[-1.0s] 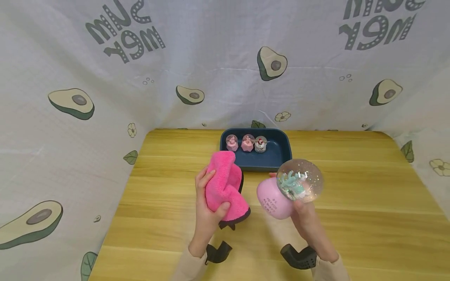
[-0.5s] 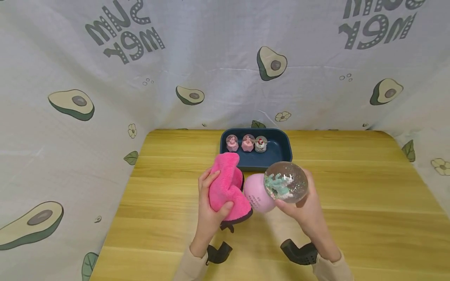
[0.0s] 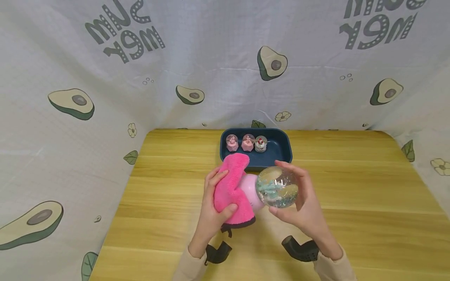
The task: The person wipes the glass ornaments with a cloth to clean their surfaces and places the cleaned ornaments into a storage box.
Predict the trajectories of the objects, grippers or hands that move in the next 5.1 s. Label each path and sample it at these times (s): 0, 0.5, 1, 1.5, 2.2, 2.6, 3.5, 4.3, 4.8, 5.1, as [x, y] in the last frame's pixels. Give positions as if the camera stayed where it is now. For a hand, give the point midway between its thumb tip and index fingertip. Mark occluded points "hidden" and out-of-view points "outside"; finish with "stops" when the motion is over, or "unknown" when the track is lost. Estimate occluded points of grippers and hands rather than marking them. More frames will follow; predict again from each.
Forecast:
pink cleaning cloth: [233, 191] [238, 190] [237, 187] [239, 188] [240, 188] [233, 184] [233, 182] [233, 183] stops
large snow globe with pink base: [269, 189] [262, 192] [261, 189] [265, 190] [264, 191] [256, 188] stops
left hand: [242, 187] [250, 189] [252, 190] [256, 195] [256, 195] [249, 190] [248, 187] [249, 189] [252, 193] [250, 189]
right hand: [285, 188] [277, 197] [272, 189] [275, 186] [276, 192] [269, 190] [270, 190] [269, 190] [272, 192] [268, 191]

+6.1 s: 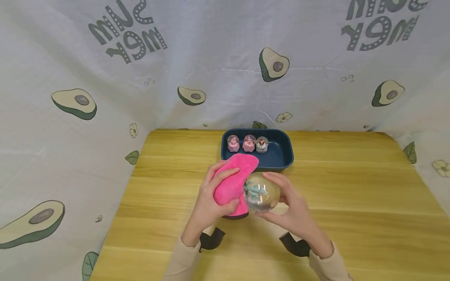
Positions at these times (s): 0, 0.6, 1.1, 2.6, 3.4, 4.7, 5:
pink cleaning cloth: [233, 184] [238, 186] [242, 186] [242, 184] [216, 190] [206, 219] [205, 220]
large snow globe with pink base: [256, 190] [262, 190] [265, 190] [269, 185] [287, 178] [289, 153] [286, 147]
left hand: [247, 187] [254, 190] [256, 191] [257, 189] [229, 195] [231, 221] [231, 221]
right hand: [267, 196] [273, 188] [276, 189] [288, 180] [305, 175] [300, 146] [297, 140]

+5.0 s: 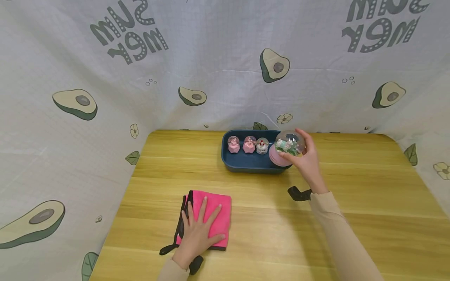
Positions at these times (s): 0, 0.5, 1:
large snow globe with pink base: [287, 148] [279, 152] [278, 154]
right hand: [298, 141] [287, 146] [285, 150]

